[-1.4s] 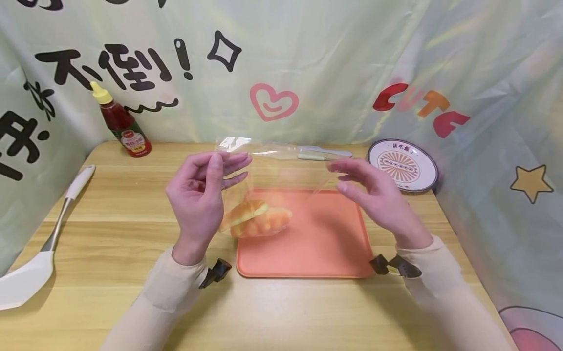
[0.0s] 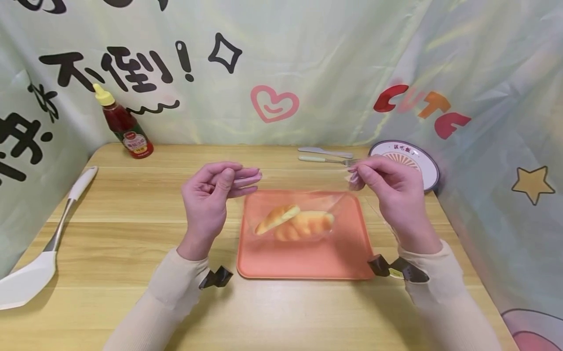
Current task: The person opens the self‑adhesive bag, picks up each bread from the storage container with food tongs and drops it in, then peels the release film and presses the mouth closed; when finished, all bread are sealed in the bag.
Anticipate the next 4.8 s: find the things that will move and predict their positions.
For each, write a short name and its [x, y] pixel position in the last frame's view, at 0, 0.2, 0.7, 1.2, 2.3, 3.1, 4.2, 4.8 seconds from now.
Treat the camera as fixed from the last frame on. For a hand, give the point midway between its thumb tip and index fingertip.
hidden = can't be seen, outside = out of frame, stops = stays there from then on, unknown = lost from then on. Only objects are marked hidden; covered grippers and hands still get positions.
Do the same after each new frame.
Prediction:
clear plastic self-adhesive bag: [299, 203] [301, 205] [303, 207] [302, 209] [301, 209] [304, 210] [285, 210] [273, 217]
croissant bread: [277, 218] [283, 224] [286, 226] [286, 228] [285, 223] [289, 223] [265, 225] [262, 233]
long striped bread roll: [305, 226] [311, 233] [314, 233] [313, 235] [313, 230] [318, 231] [282, 233] [277, 244]
left hand: [242, 169] [245, 171] [248, 175] [246, 181] [247, 182] [254, 181] [268, 176] [276, 182]
right hand: [361, 170] [365, 169] [373, 168] [375, 174] [371, 181] [374, 176] [347, 176] [287, 184]

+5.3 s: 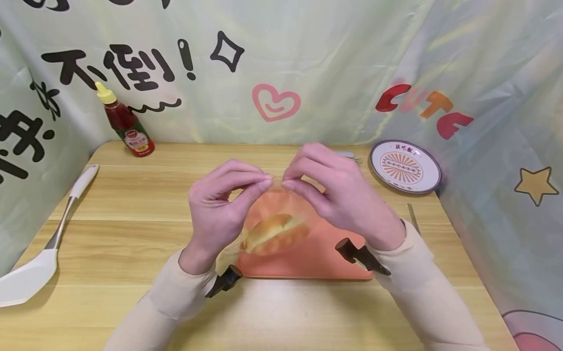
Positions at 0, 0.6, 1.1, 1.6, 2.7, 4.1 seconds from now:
clear plastic self-adhesive bag: [275, 215] [279, 214] [283, 213] [287, 210] [289, 207] [222, 218]
croissant bread: [268, 229] [256, 230] [260, 229] [264, 223] [262, 220] [210, 235]
long striped bread roll: [281, 239] [273, 240] [278, 239] [284, 234] [284, 232] [245, 249]
left hand: [274, 183] [261, 178] [259, 176] [253, 173] [244, 167] [158, 173]
right hand: [289, 186] [316, 188] [331, 188] [339, 187] [354, 185] [285, 194]

